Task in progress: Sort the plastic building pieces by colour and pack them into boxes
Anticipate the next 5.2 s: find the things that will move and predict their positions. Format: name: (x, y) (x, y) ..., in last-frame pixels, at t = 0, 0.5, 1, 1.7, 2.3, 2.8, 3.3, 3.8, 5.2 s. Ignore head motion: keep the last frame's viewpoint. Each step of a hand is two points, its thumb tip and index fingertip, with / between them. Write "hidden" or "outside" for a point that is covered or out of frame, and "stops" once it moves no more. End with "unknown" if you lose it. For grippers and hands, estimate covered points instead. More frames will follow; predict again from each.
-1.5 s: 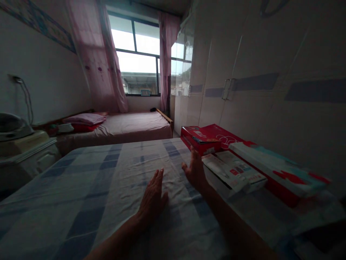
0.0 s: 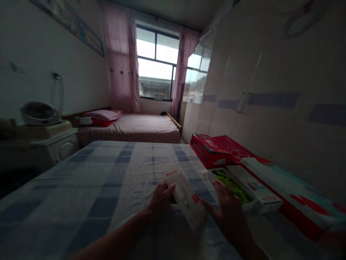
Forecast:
small white box with grey interior: (231, 189) (231, 189) (202, 171) (127, 169) (67, 178) (82, 167) (127, 167) (137, 159) (129, 149)
green plastic building pieces: (231, 185) (231, 185) (205, 164) (131, 165) (82, 184) (93, 189) stops
left hand: (179, 183)/(177, 191) (175, 185)/(166, 173) (182, 182)/(185, 175) (114, 163)/(134, 160) (79, 163)/(84, 172) (87, 159)/(81, 157) (115, 157)/(129, 161) (142, 151)/(139, 149) (172, 196)/(175, 190)

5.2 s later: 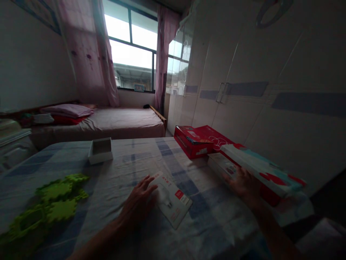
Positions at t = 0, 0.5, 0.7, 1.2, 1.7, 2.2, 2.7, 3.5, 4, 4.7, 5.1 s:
white card with red logo: (170, 197) (170, 197) (170, 197) (170, 197) (170, 197) (170, 197) (170, 197) (161, 196) (160, 194) (150, 160) (134, 152)
white card with printed picture: (227, 166) (227, 168) (227, 168) (226, 169) (184, 171) (132, 162) (112, 147) (119, 148) stops
left hand: (154, 195)/(158, 188) (155, 196)/(159, 192) (161, 206)/(163, 192) (173, 235)/(176, 201) (168, 203)/(169, 187) (130, 159)/(131, 162) (106, 145)/(102, 140) (155, 183)/(151, 176) (152, 172)/(150, 176) (142, 197)/(148, 189) (139, 195)/(147, 188)
right hand: (225, 174)/(235, 166) (227, 177)/(234, 169) (226, 177)/(234, 170) (225, 174)/(236, 171) (199, 183)/(194, 176) (168, 223)/(168, 193) (178, 209)/(173, 193) (168, 213)/(171, 189) (167, 211)/(173, 185) (163, 156)/(161, 155) (147, 153)/(148, 147)

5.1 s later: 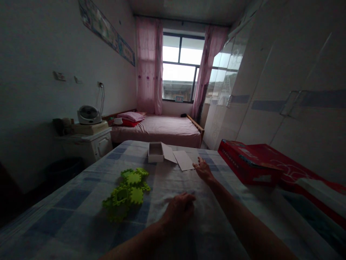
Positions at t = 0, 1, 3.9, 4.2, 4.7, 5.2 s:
small white phone box: (311, 220) (275, 219) (156, 176) (194, 198) (190, 154) (187, 160)
teal plastic building pieces: (314, 219) (270, 205) (126, 202) stops
left hand: (189, 207)/(196, 202) (197, 203)/(197, 196) (152, 166)/(158, 163) (175, 180)/(189, 181) (182, 183)/(195, 192) (184, 184)/(196, 193)
right hand: (195, 164)/(195, 158) (285, 245)/(280, 241) (191, 217)/(192, 193) (202, 210)/(198, 205) (194, 163)/(192, 158) (213, 188)/(209, 176)

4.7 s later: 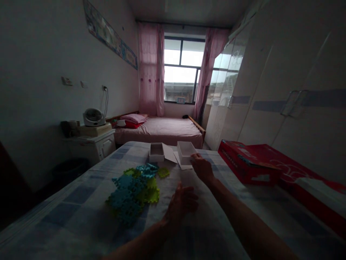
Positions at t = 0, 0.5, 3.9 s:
small white phone box: (187, 152) (177, 153) (177, 153)
left hand: (181, 180)/(193, 189) (182, 182)/(194, 191) (199, 219)/(205, 217)
right hand: (193, 162)/(191, 158) (211, 187)/(208, 175) unknown

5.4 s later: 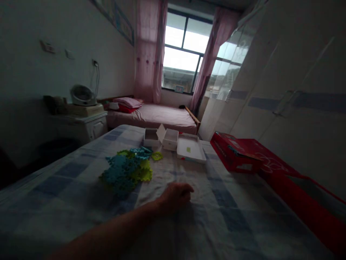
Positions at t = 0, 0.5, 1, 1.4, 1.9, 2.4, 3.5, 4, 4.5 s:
long red box: (311, 211) (256, 189) (204, 169) (171, 145) (168, 151) (165, 153) (216, 169) (222, 155) (197, 142)
purple plastic building pieces: hidden hidden (197, 166) (153, 154) (142, 161) (136, 167) (146, 176) stops
left hand: (188, 195)/(194, 193) (188, 180)/(191, 180) (158, 173)/(173, 173) (149, 172)/(164, 168) (152, 176)/(164, 170) unknown

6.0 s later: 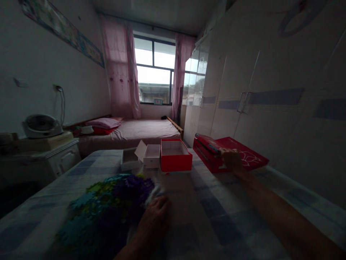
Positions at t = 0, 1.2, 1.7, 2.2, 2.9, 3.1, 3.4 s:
red shoebox with hinged lid: (212, 153) hidden (145, 230) (28, 217) hidden hidden hidden
red plastic building pieces: hidden hidden (208, 196) (152, 182) (118, 195) (111, 196) (102, 206)
left hand: (167, 214)/(173, 205) (188, 228)/(186, 212) (150, 213)/(148, 201) (139, 199)/(145, 197) (139, 190)/(145, 185) (134, 189)/(142, 183) (136, 190)/(145, 183)

